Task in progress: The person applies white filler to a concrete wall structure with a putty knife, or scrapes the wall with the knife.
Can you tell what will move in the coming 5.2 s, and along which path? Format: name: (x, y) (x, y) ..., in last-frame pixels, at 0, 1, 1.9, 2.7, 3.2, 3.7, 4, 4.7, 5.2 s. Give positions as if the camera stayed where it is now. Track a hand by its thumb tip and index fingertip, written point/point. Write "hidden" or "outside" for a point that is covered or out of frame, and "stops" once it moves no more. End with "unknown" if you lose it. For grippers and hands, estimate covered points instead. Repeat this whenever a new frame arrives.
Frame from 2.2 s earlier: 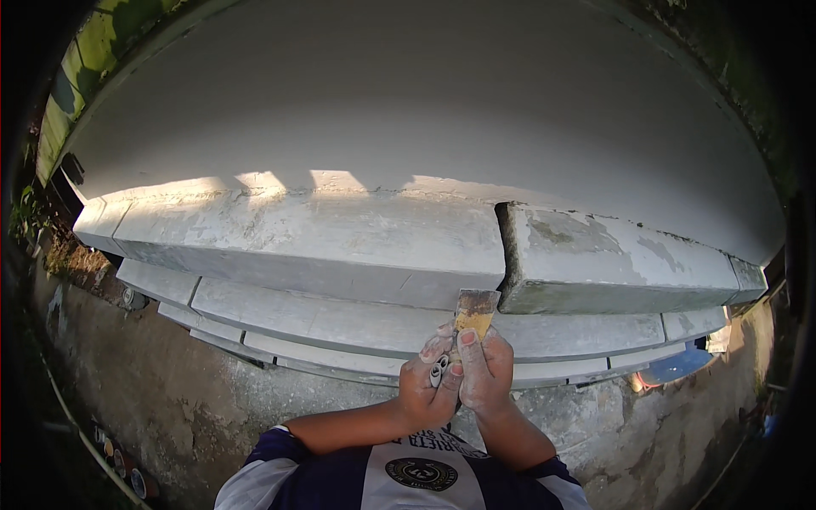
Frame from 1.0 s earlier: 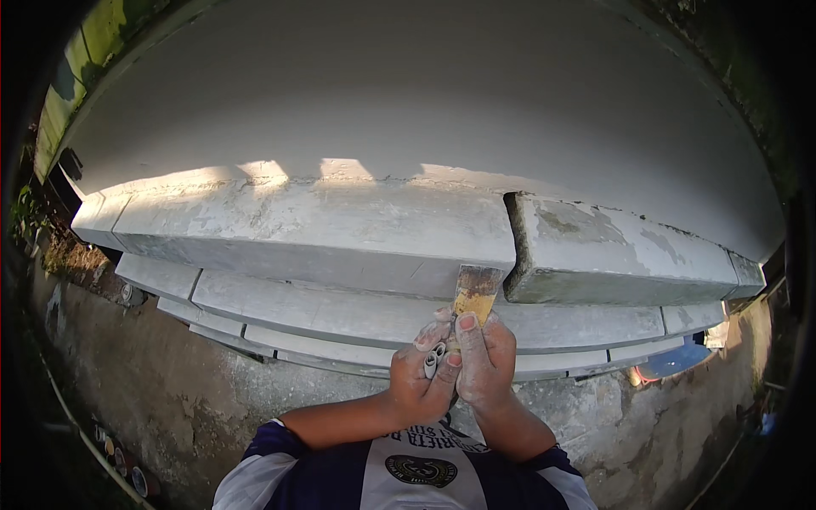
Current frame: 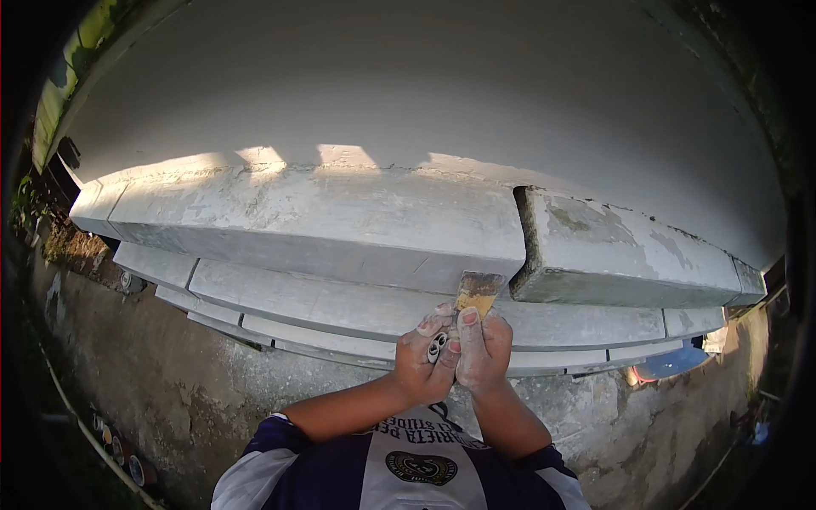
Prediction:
putty knife with yellow-stained blade: (476, 301) (470, 307) (464, 322) (479, 320) (479, 321) (481, 317) stops
rolled gray sandpaper: (436, 347) (433, 356) (432, 360) (445, 359) stops
right hand: (466, 315)/(442, 316) (465, 318)/(438, 319) (458, 325)/(437, 327) (476, 327)/(450, 329) (472, 329)/(448, 331) (479, 323)/(452, 328) (478, 322)/(451, 323) (480, 319)/(452, 320) unknown

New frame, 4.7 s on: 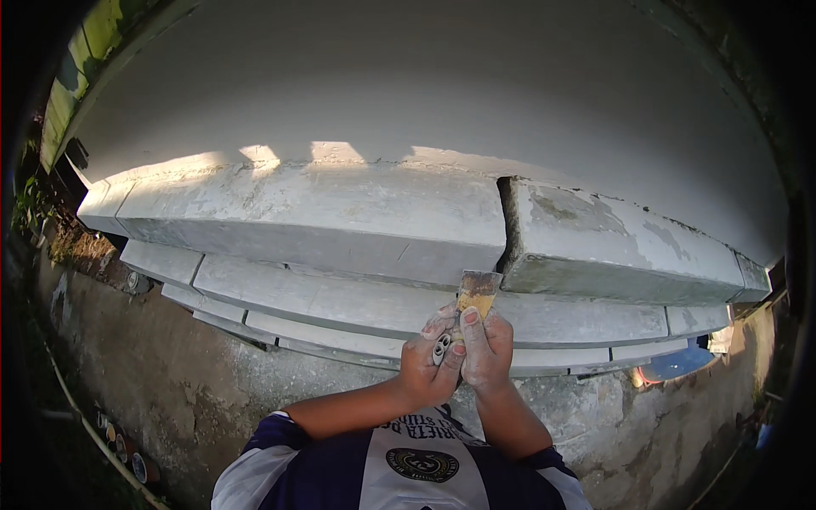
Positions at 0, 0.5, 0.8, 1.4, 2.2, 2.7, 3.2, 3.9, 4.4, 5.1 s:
putty knife with yellow-stained blade: (476, 301) (472, 305) (480, 274) (455, 295) (449, 290) (442, 285) (447, 271) (470, 319) (486, 289) (468, 307)
rolled gray sandpaper: (441, 348) (439, 353) (439, 332) (420, 343) (415, 340) (408, 338) (409, 330) (439, 358) (448, 343) (437, 351)
left hand: (462, 345)/(461, 321) (459, 347)/(459, 323) (460, 333)/(464, 307) (441, 339)/(440, 313) (433, 336)/(435, 308) (428, 334)/(429, 305) (430, 326)/(432, 297) (456, 357)/(454, 327) (471, 339)/(470, 305) (456, 347)/(456, 321)

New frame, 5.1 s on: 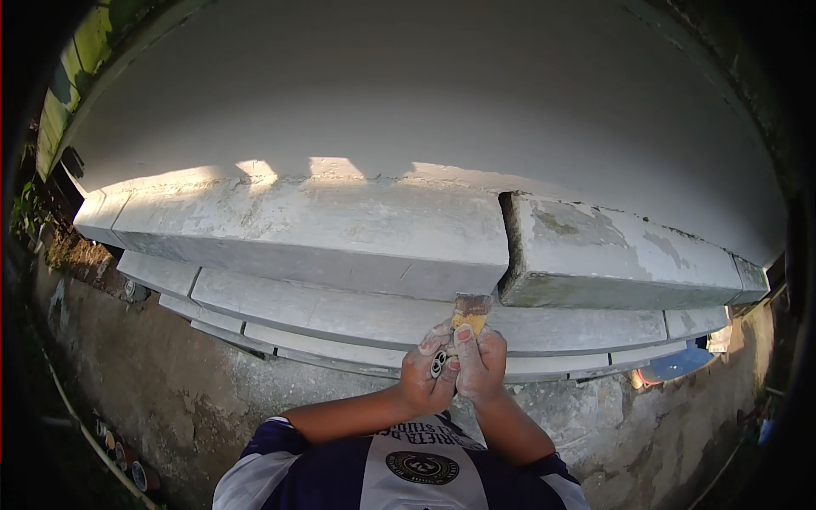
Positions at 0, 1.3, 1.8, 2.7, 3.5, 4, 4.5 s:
putty knife with yellow-stained blade: (469, 320) (448, 318) (480, 311) (482, 303) (482, 306) (481, 296) (474, 289)
rolled gray sandpaper: (439, 363) (420, 355) (445, 356) (447, 350) (446, 353) (444, 352) (435, 346)
left hand: (458, 359)/(458, 333) (438, 348)/(439, 325) (462, 352)/(459, 321) (467, 347)/(469, 321) (464, 348)/(467, 332) (466, 347)/(470, 336) (459, 340)/(462, 334)
right hand: (463, 328)/(438, 331) (439, 324)/(421, 329) (474, 320)/(448, 325) (473, 312)/(447, 315) (472, 314)/(445, 315) (472, 306)/(443, 312) (470, 296)/(435, 308)

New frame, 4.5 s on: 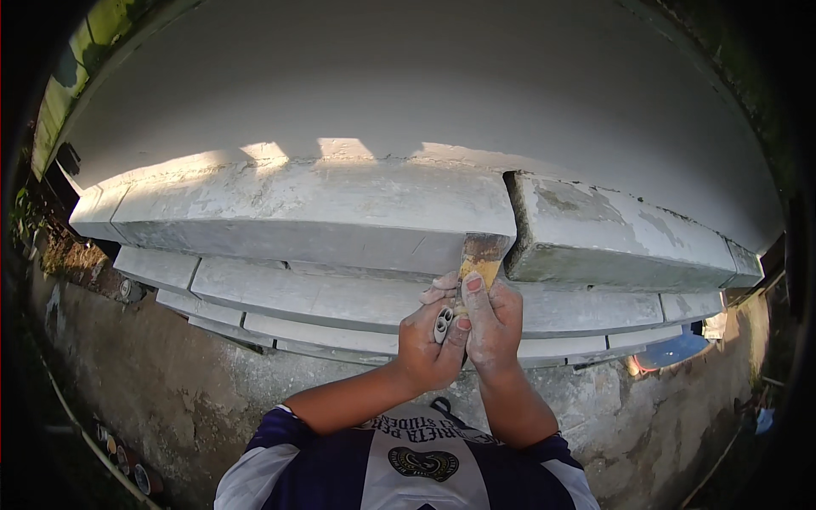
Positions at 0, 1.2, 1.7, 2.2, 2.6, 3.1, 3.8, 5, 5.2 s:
putty knife with yellow-stained blade: (479, 266) (489, 273) (485, 284) (485, 267) (443, 326) (411, 345) (342, 354) (351, 320) (347, 323)
rolled gray sandpaper: (442, 325) (454, 332) (453, 341) (450, 327) (414, 354) (386, 355) (375, 393) (510, 277) (516, 273)
left hand: (466, 318)/(468, 312) (474, 330)/(475, 314) (475, 332)/(477, 320) (473, 321)/(474, 307) (442, 355)/(442, 341) (425, 367)/(411, 338) (357, 375)/(361, 354) (347, 336)/(353, 341) (343, 335)/(349, 344)
right hand: (476, 273)/(441, 287) (482, 284)/(451, 294) (483, 289)/(452, 300) (479, 275)/(448, 286) (461, 347)/(429, 329) (424, 358)/(410, 354) (385, 389)/(372, 372) (486, 291)/(523, 265) (488, 288)/(523, 263)

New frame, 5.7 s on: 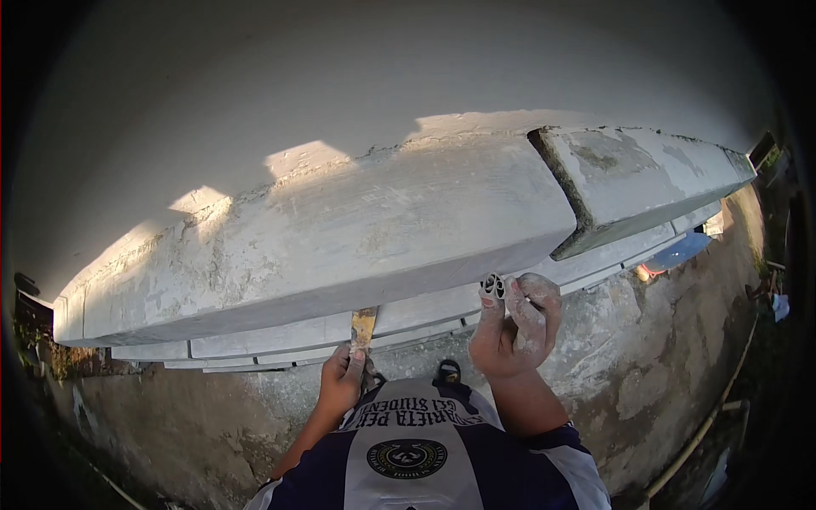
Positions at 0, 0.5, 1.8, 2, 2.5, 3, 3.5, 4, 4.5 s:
rolled gray sandpaper: (492, 291) (485, 289) (552, 242) (530, 273) (543, 265) (532, 265) (532, 256) (535, 245) (531, 238)
right hand: (491, 294)/(508, 282) (482, 291)/(502, 279) (523, 257)/(562, 243) (514, 275)/(544, 265) (522, 271)/(552, 261) (511, 271)/(542, 263) (510, 262)/(541, 251) (516, 253)/(551, 241) (501, 251)/(534, 237)

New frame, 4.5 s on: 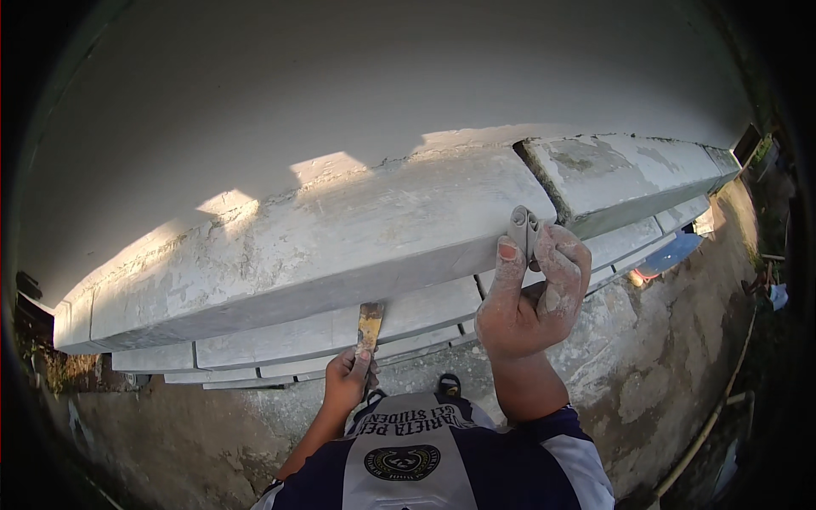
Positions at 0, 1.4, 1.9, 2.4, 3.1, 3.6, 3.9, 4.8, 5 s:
rolled gray sandpaper: (524, 232) (537, 227) (552, 228) (547, 227) (448, 281) (447, 283) (541, 241) (555, 233) (477, 283)
right hand: (499, 246)/(526, 230) (511, 244)/(546, 230) (526, 240)/(559, 232) (516, 243)/(550, 232) (456, 287)/(472, 277) (452, 289)/(471, 276) (513, 258)/(547, 246) (521, 250)/(556, 240) (474, 283)/(499, 271)

